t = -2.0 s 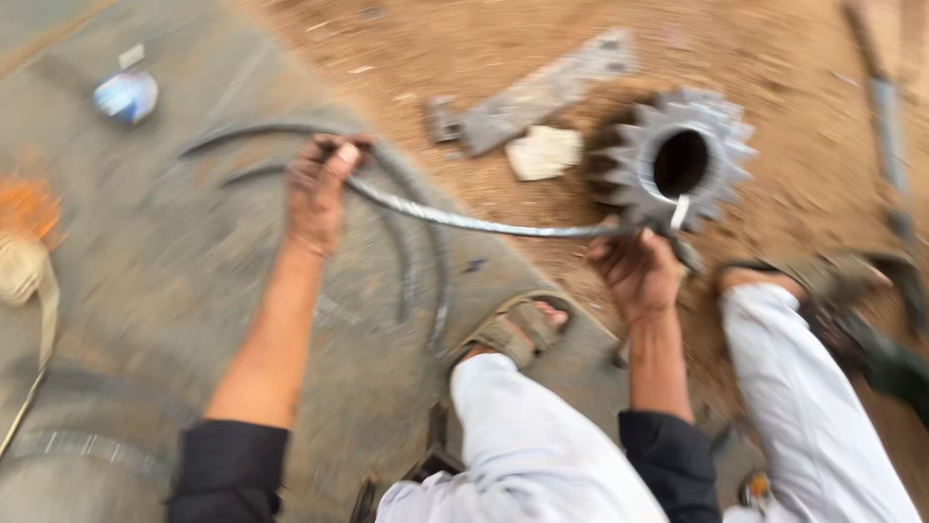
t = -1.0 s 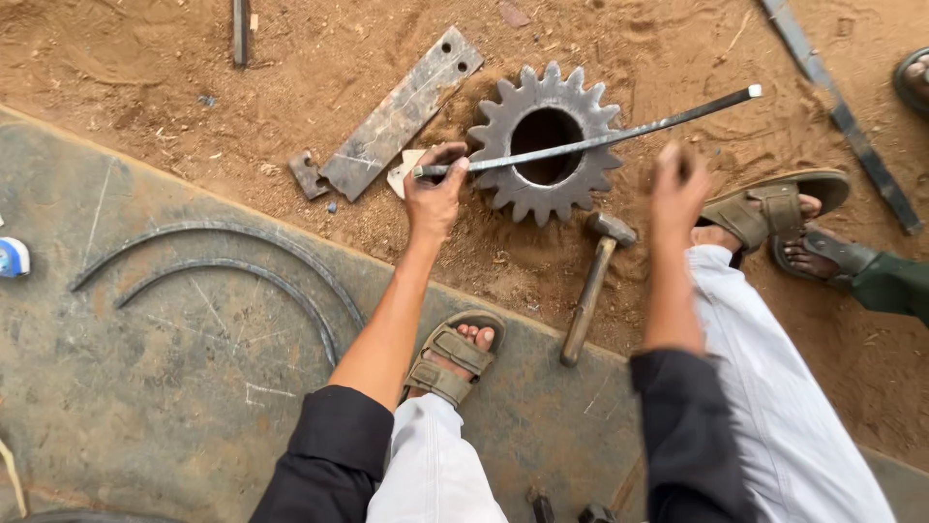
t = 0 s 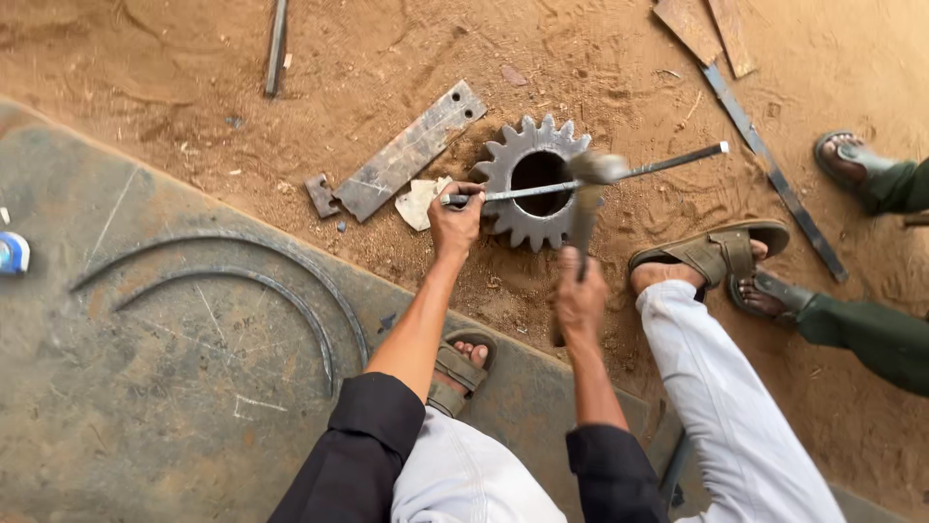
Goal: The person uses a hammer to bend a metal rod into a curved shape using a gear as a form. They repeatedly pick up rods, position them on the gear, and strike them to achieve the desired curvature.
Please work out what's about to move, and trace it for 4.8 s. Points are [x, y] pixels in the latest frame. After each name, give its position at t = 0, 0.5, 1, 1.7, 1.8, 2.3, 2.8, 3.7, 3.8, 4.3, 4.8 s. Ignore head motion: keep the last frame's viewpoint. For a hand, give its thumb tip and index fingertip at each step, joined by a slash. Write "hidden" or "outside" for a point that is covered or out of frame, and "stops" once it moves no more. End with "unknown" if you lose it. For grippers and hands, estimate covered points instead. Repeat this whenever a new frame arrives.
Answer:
curved metal rod: [575, 185] [596, 167] [566, 177] [537, 173] [537, 159] [535, 194] [513, 180] [506, 180] [505, 185] [520, 207] [392, 228]
hammer with wooden handle: [582, 230] [557, 226] [837, 315] [835, 297] [587, 210] [863, 294] [690, 206] [552, 225] [556, 232] [535, 332] [535, 332]
left hand: [482, 190]/[480, 185] [470, 183]/[467, 181] [462, 178]/[461, 170] [450, 160]/[447, 158] [454, 158]/[448, 155] [462, 163]/[451, 159] [454, 156]/[447, 159] [471, 129]/[462, 128] [471, 131]/[453, 126] [431, 233]/[416, 202] [285, 310]/[281, 298]
right hand: [570, 250]/[567, 264] [542, 255]/[553, 265] [635, 232]/[647, 220] [651, 233]/[659, 230] [574, 247]/[592, 244] [638, 255]/[657, 243] [600, 271]/[613, 271] [541, 270]/[548, 270] [532, 294]/[537, 290] [603, 290]/[607, 290] [511, 292]/[505, 283]

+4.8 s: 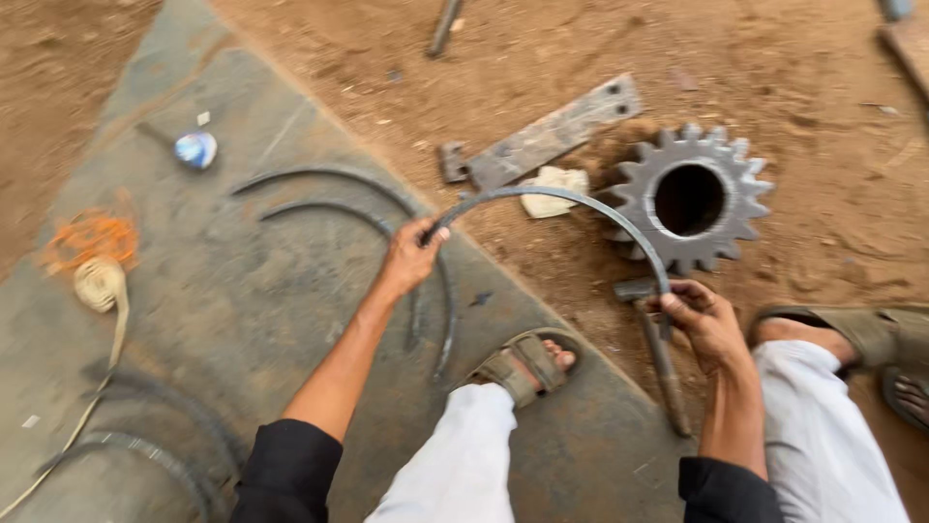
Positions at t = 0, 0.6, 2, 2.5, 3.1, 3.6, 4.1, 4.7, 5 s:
curved metal rod: [569, 195] [420, 209] [435, 216] [437, 227] [438, 233] [440, 232] [441, 233] [444, 236] [446, 241]
left hand: [447, 231]/[446, 220] [324, 193]/[327, 180] [410, 207]/[417, 193] [411, 208]/[426, 204] [414, 214]/[426, 214] [422, 213]/[432, 214] stops
right hand: [664, 306]/[659, 295] [454, 322]/[469, 307] [463, 315]/[470, 305] [459, 314]/[466, 305] [456, 316]/[463, 307] [458, 312]/[463, 304] stops

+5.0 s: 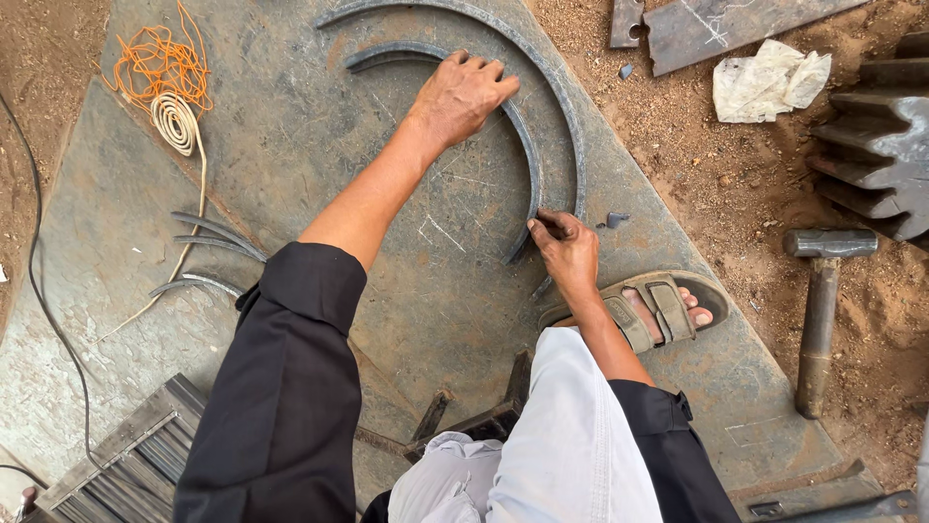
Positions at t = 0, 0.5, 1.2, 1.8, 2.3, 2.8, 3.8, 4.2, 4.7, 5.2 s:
curved metal rod: [517, 119] [518, 120] [476, 67] [507, 70] [516, 81] [502, 67] [497, 67] [497, 67] [631, 94] outside
left hand: [484, 94]/[501, 86] [489, 94]/[511, 84] [377, 166]/[331, 134] [383, 156]/[345, 129] [390, 154]/[351, 129] [386, 154]/[361, 142] [372, 154]/[368, 151] [375, 151]/[369, 146] [410, 182]/[391, 176] outside
right hand: [534, 221]/[543, 211] [531, 220]/[540, 208] [544, 213]/[543, 202] [544, 217]/[556, 199] [527, 194]/[557, 205] [530, 192]/[553, 196] [593, 147]/[596, 135] [548, 140]/[563, 123] [627, 155]/[645, 157] outside

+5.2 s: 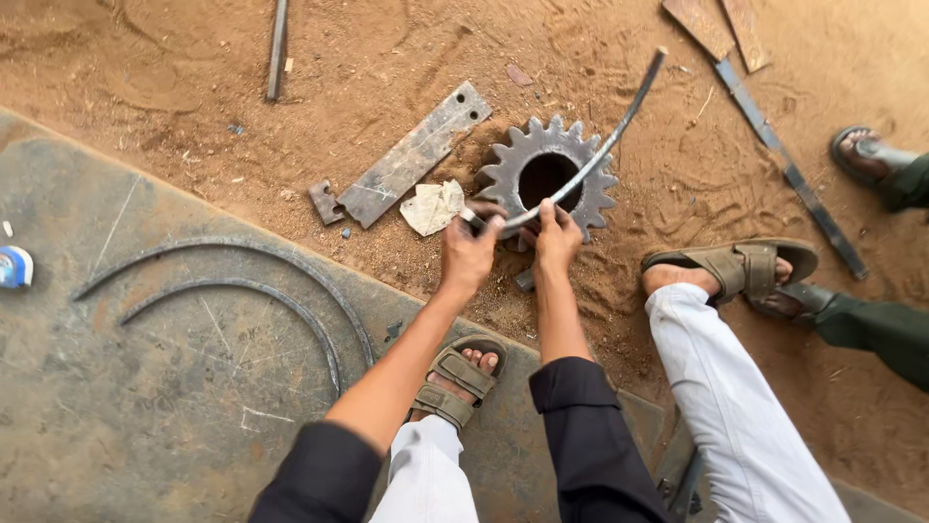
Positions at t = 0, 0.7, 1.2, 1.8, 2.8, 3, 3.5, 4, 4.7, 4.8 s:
curved metal rod: [585, 170] [576, 158] [587, 163] [585, 152] [543, 163] [548, 169] [532, 155] [518, 173] [525, 179] [528, 164]
hammer with wooden handle: [525, 280] [538, 280] [557, 302] [587, 234] [622, 243] [884, 268] [625, 227] [566, 228] [587, 239] [610, 241]
left hand: [495, 220]/[488, 208] [467, 181]/[465, 174] [483, 179]/[482, 174] [474, 163]/[468, 154] [453, 154]/[449, 144] [458, 143]/[454, 140] [469, 147]/[454, 120] [464, 134]/[470, 117] [488, 126]/[482, 98] [479, 129]/[473, 99]
right hand: [548, 206]/[544, 210] [531, 292]/[558, 292] [550, 304]/[554, 317] [566, 236]/[561, 245] [610, 273]/[591, 281] [706, 306]/[668, 269] [602, 267]/[585, 273] [565, 263]/[567, 267] [561, 269]/[562, 281] [579, 287]/[569, 296]

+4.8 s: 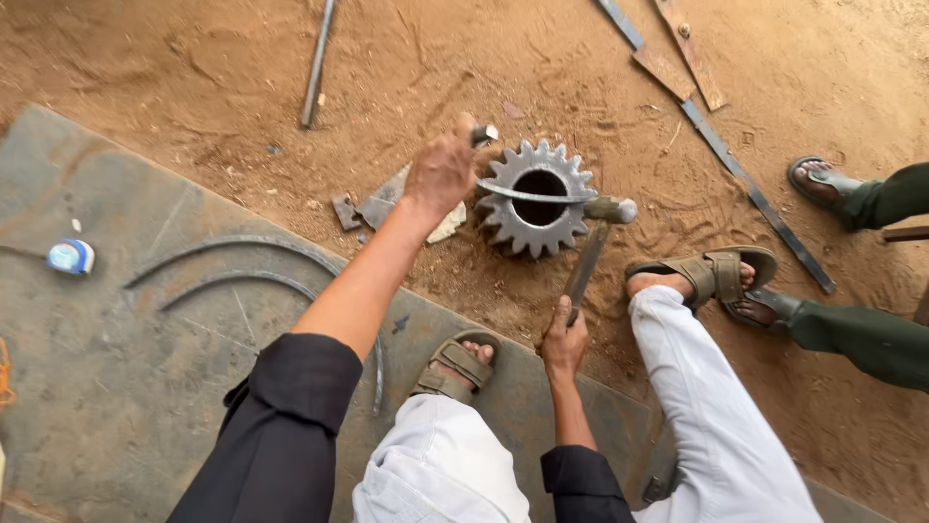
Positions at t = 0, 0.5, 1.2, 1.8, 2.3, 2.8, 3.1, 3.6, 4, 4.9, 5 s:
curved metal rod: [508, 193] [544, 200] [532, 217] [528, 203] [523, 191] [515, 195] [500, 193] [489, 188] [496, 187] [276, 242] [275, 244]
hammer with wooden handle: [586, 261] [788, 301] [702, 219] [575, 257] [777, 240] [658, 205] [549, 228] [565, 214] [540, 285] [501, 329] [501, 329]
left hand: [466, 163]/[460, 139] [462, 184]/[453, 175] [449, 176]/[443, 168] [447, 174]/[432, 157] [449, 162]/[441, 157] [445, 165]/[445, 155] [444, 159]/[445, 150] [441, 148]/[441, 119] [452, 146]/[456, 117] [346, 235]/[303, 209] [334, 260]/[324, 249]
right hand: [561, 304]/[555, 318] [666, 300]/[657, 276] [611, 282]/[606, 276] [536, 287]/[548, 294] [608, 259]/[609, 258] [588, 274]/[596, 268] [532, 269]/[550, 269] [536, 274]/[550, 277] [519, 329]/[528, 320] [362, 217]/[360, 199] [359, 211]/[355, 187]

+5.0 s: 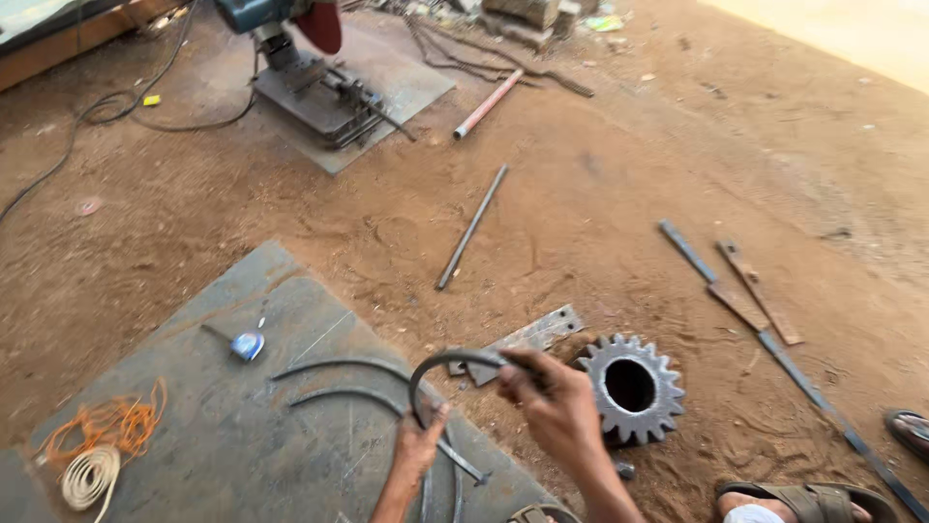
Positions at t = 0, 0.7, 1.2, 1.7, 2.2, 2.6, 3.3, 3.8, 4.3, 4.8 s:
curved metal rod: [420, 373] [360, 407] [364, 405] [366, 417] [364, 415] [366, 411] [364, 413] [365, 408] [353, 409] [354, 416]
left hand: [450, 397]/[442, 384] [301, 395]/[300, 382] [316, 396]/[315, 383] [313, 402]/[309, 393] [311, 398]/[305, 392] [328, 396]/[328, 387] [353, 406]/[359, 402] [352, 406]/[358, 398] [333, 408]/[341, 390] [283, 398]/[283, 386]
right hand: [508, 366]/[505, 346] [388, 512]/[402, 509] [391, 510]/[405, 505] [391, 497]/[401, 488] [392, 489]/[398, 485] [396, 484]/[400, 479] [396, 481]/[399, 475] [393, 481]/[396, 475] [437, 438]/[441, 425] [414, 457]/[413, 445]

